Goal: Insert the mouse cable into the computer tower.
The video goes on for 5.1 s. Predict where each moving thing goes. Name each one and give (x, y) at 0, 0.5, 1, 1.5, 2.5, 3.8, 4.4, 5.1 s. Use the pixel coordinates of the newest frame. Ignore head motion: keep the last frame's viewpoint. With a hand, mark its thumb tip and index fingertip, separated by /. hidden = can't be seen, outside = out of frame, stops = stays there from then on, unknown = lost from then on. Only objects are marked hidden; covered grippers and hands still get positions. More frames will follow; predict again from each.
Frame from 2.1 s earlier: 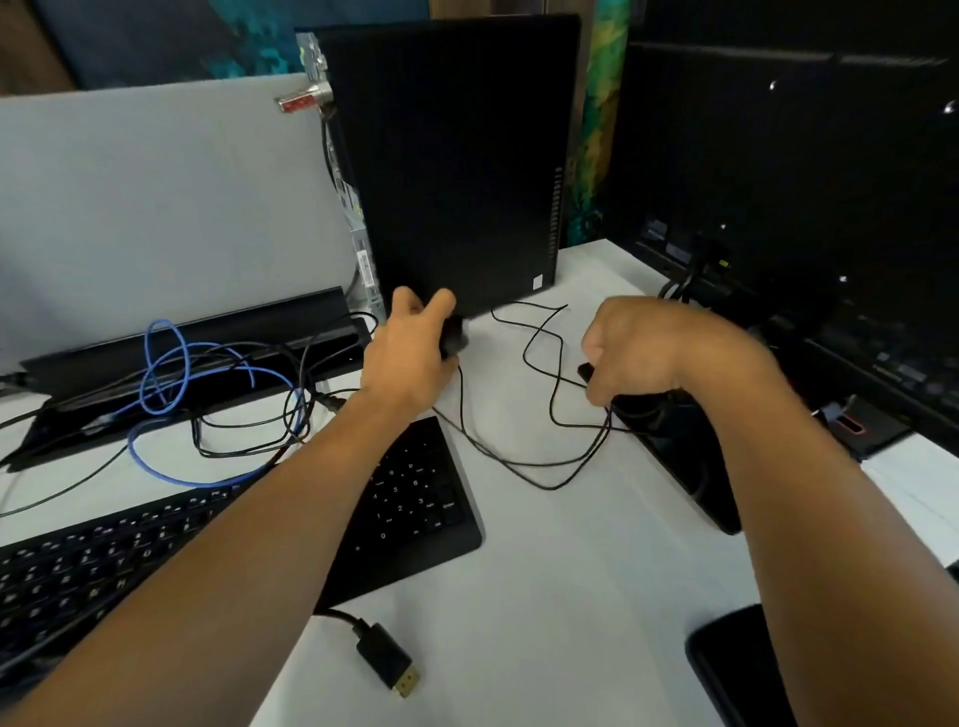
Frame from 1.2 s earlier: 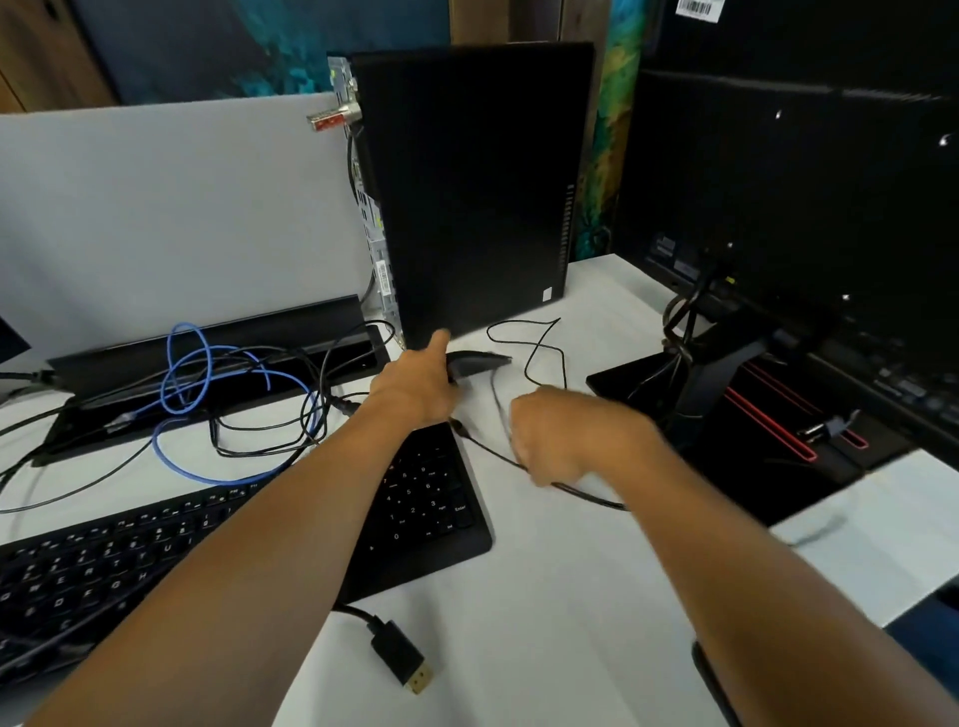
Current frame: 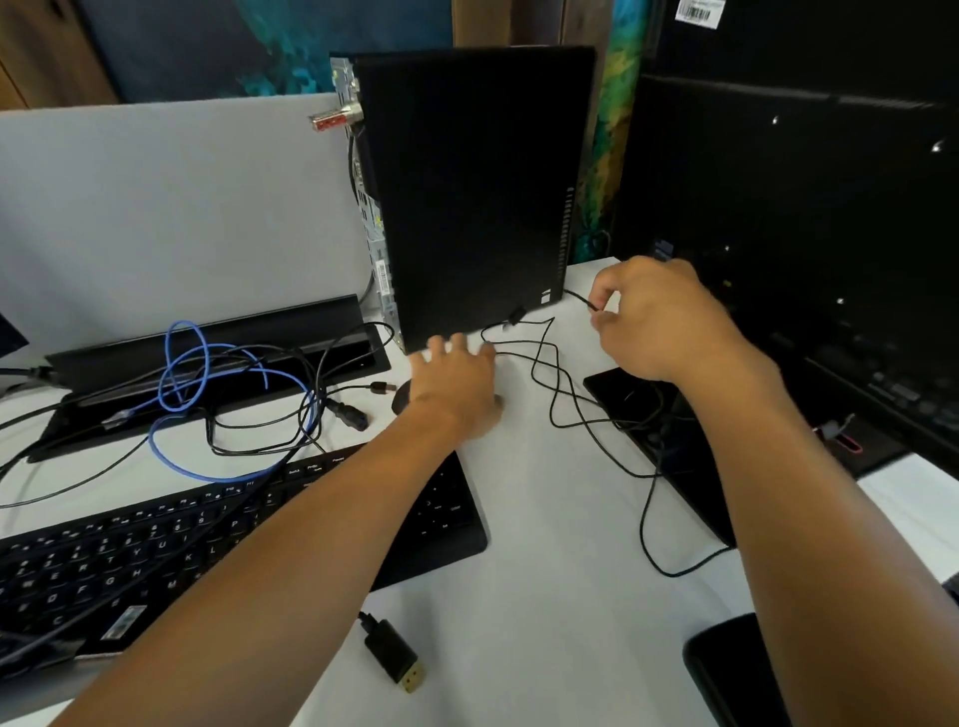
thin black USB mouse cable: (577, 393) (577, 388) (546, 373) (522, 358) (526, 367) (532, 344) (533, 335) (502, 343)
left hand: (492, 394)/(476, 349) (508, 350)/(523, 325) (491, 279)/(478, 320) (470, 257)/(482, 316) (509, 269)/(522, 271) (496, 216)/(531, 221) (530, 270)/(554, 297) (471, 263)/(485, 240)
right hand: (601, 313)/(594, 317) (609, 334)/(604, 322) (480, 317)/(486, 281) (536, 240)/(523, 253) (584, 274)/(565, 269) (548, 284)/(549, 303) (558, 266)/(562, 252) (513, 325)/(519, 341)

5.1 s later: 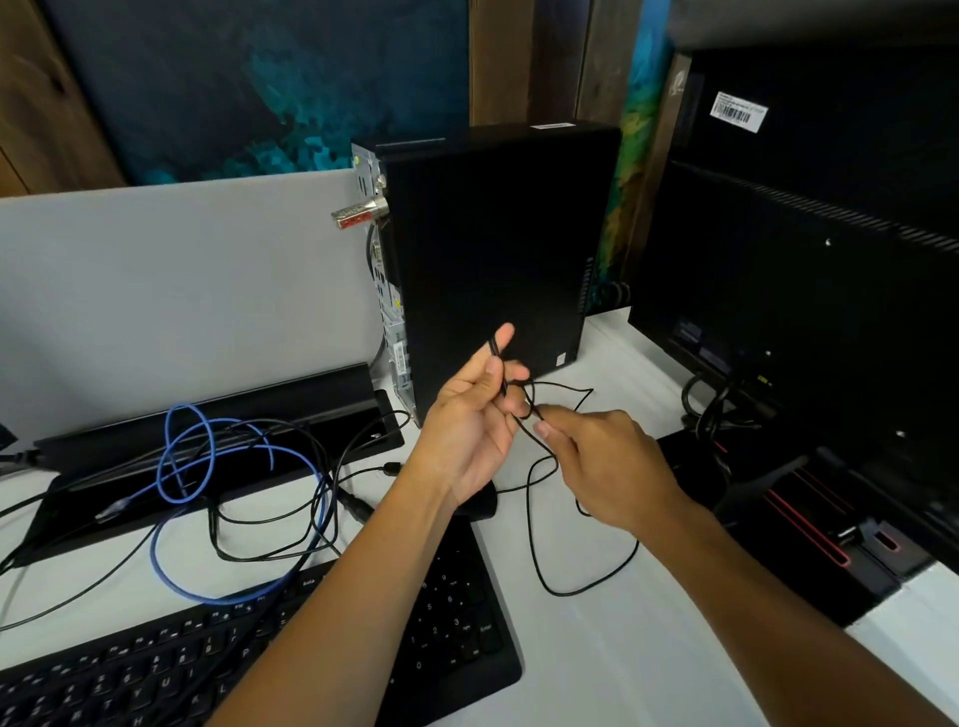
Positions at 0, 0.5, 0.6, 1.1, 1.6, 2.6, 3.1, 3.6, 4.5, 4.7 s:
thin black USB mouse cable: (532, 442) (552, 460) (551, 452) (544, 454) (544, 461) (540, 451) (537, 446) (524, 451) (477, 433) (469, 426)
left hand: (501, 361)/(513, 331) (543, 398)/(582, 391) (537, 403)/(572, 398) (524, 412)/(533, 430) (503, 402)/(513, 418) (530, 405)/(546, 368) (502, 421)/(541, 423) (497, 413)/(501, 382) (427, 405)/(441, 425) (417, 404)/(432, 422)
right hand: (543, 423)/(548, 436) (539, 429)/(560, 417) (540, 412)/(570, 391) (532, 381)/(553, 422) (538, 388)/(540, 400) (547, 456)/(543, 456) (550, 375)/(548, 385) (556, 480)/(555, 474) (663, 391)/(634, 406) (682, 347)/(674, 358)

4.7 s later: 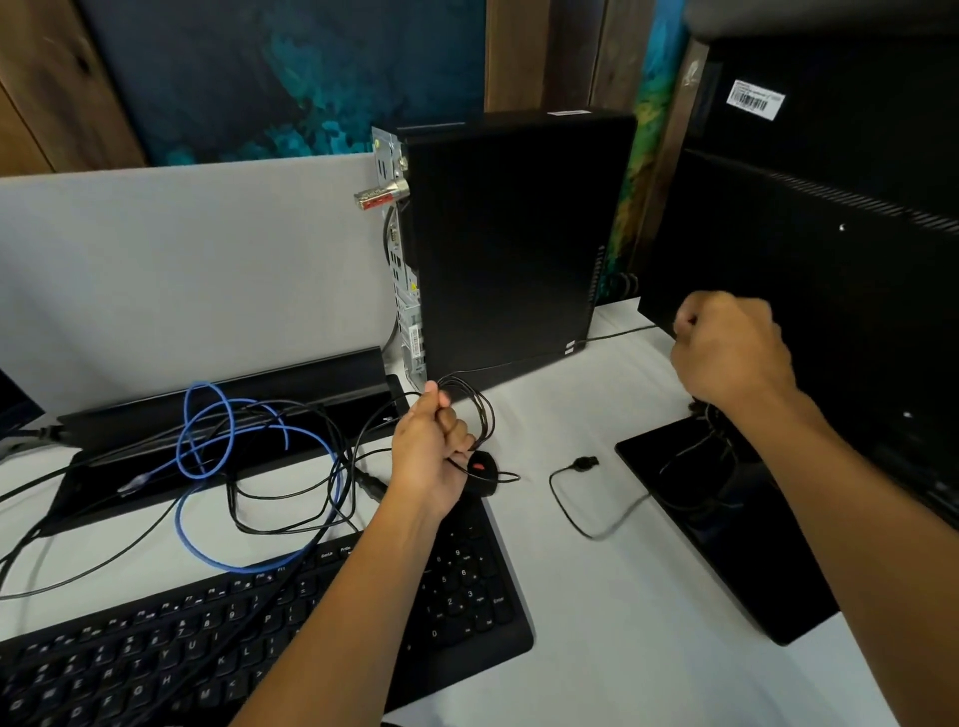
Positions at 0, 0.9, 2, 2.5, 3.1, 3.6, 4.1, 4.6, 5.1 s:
thin black USB mouse cable: (482, 408) (514, 419) (515, 421) (518, 428) (509, 423) (533, 427) (541, 423) (538, 423) (525, 423)
left hand: (432, 386)/(447, 403) (472, 376)/(480, 403) (463, 369)/(496, 387) (479, 383)/(511, 386) (466, 392)/(497, 396) (503, 400)/(515, 413) (502, 393)/(517, 405) (499, 395)/(514, 410) (490, 398)/(516, 415)
right hand: (693, 332)/(685, 344) (515, 356)/(501, 381) (588, 402)/(605, 338) (574, 468)/(572, 471) (599, 416)/(586, 422) (673, 294)/(656, 336) (575, 405)/(563, 411) (593, 352)/(581, 399) (546, 413)/(545, 426)

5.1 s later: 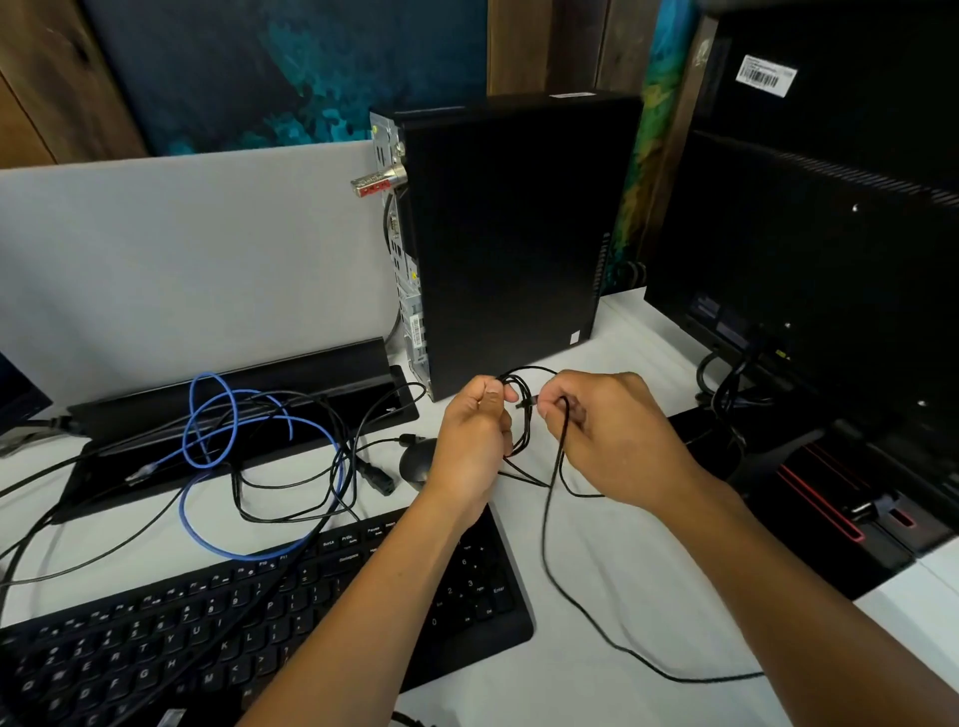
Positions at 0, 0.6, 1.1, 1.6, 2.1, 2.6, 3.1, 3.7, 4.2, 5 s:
thin black USB mouse cable: (526, 412) (547, 418) (538, 422) (531, 415) (529, 414) (530, 418) (539, 419) (509, 386) (499, 374) (471, 356)
left hand: (490, 388)/(517, 404) (515, 384)/(544, 398) (503, 383)/(522, 393) (500, 373)/(509, 401) (484, 382)/(495, 401) (494, 392)/(510, 401) (507, 397)/(518, 403) (463, 354)/(488, 356) (444, 339)/(474, 331) (417, 323)/(450, 311)
right hand: (546, 403)/(545, 416) (551, 401)/(563, 385) (545, 423)/(537, 449) (583, 393)/(584, 413) (540, 511)/(549, 471) (516, 457)/(502, 408) (519, 449)/(511, 418) (594, 487)/(599, 512) (617, 550)/(621, 549) (612, 461)/(611, 468)

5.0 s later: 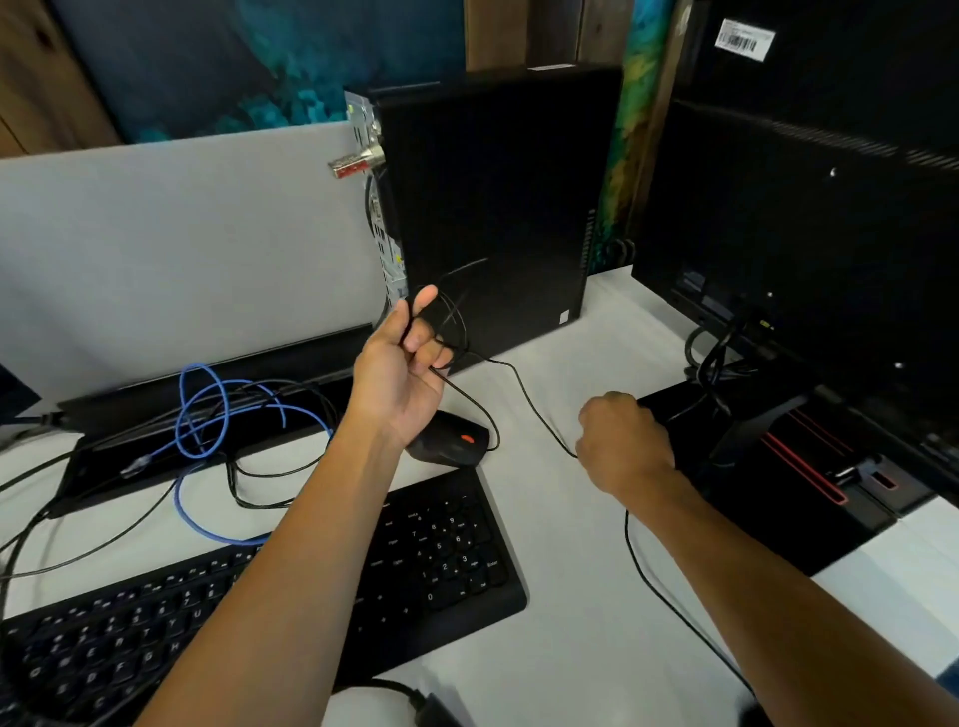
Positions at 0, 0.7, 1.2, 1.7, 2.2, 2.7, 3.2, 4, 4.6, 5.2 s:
thin black USB mouse cable: (458, 337) (463, 328) (467, 381) (520, 388) (505, 398) (501, 395) (507, 404) (498, 421) (498, 421) (489, 420)
left hand: (403, 306)/(436, 293) (411, 307)/(445, 295) (434, 313)/(463, 313) (505, 378)/(538, 365) (504, 395)/(518, 381) (501, 379)/(496, 390) (510, 387)/(488, 390) (474, 402)/(465, 401) (477, 372)/(467, 399) (467, 382)/(459, 419)
right hand: (602, 437)/(601, 443) (510, 379)/(497, 383) (537, 492)/(578, 502) (546, 323)/(547, 326) (541, 349)/(553, 358) (536, 399)/(495, 385) (519, 399)/(487, 395) (502, 361)/(497, 348) (518, 356)/(511, 330) (608, 294)/(597, 273)

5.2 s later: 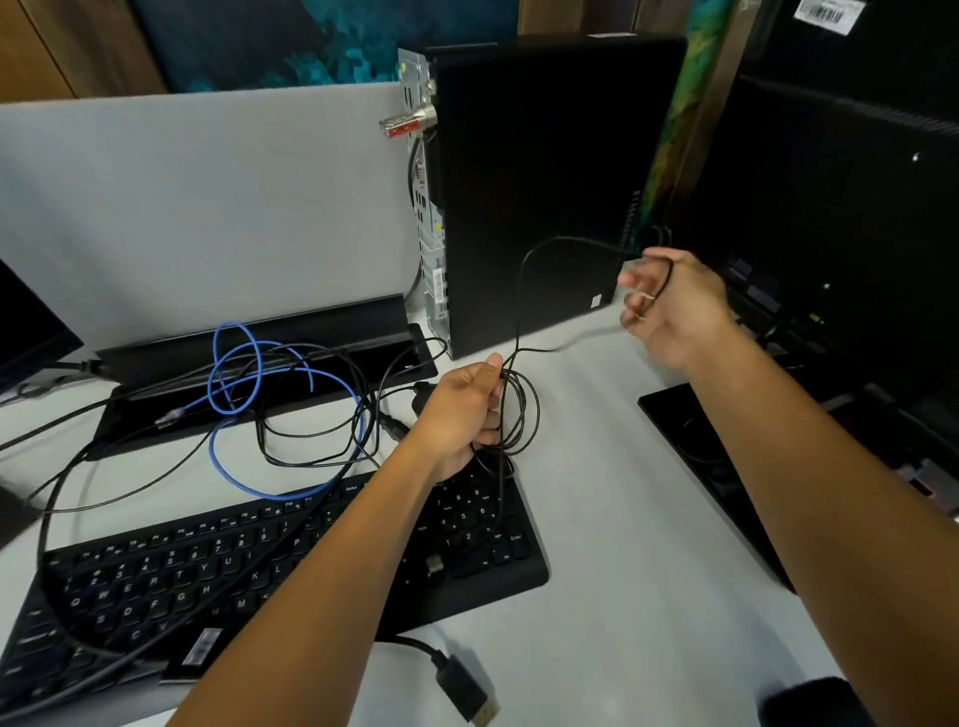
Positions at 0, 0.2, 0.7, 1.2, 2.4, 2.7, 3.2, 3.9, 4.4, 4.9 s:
thin black USB mouse cable: (518, 397) (513, 401) (509, 401) (480, 393) (525, 388) (513, 386) (512, 368) (507, 348) (493, 340) (501, 329)
left hand: (499, 357)/(490, 394) (499, 361)/(469, 394) (503, 357)/(479, 395) (453, 354)/(446, 389) (506, 331)/(502, 374) (488, 328)/(485, 361) (485, 299)/(493, 327) (471, 282)/(476, 317) (468, 288)/(454, 327) (486, 304)/(500, 333)
right hand: (650, 278)/(641, 255) (636, 277)/(621, 244) (529, 250)/(491, 228) (597, 268)/(633, 294) (537, 288)/(540, 315) (514, 304)/(521, 332) (512, 336)/(495, 345) (511, 371)/(506, 377) (535, 343)/(519, 342) (510, 338)/(516, 324)

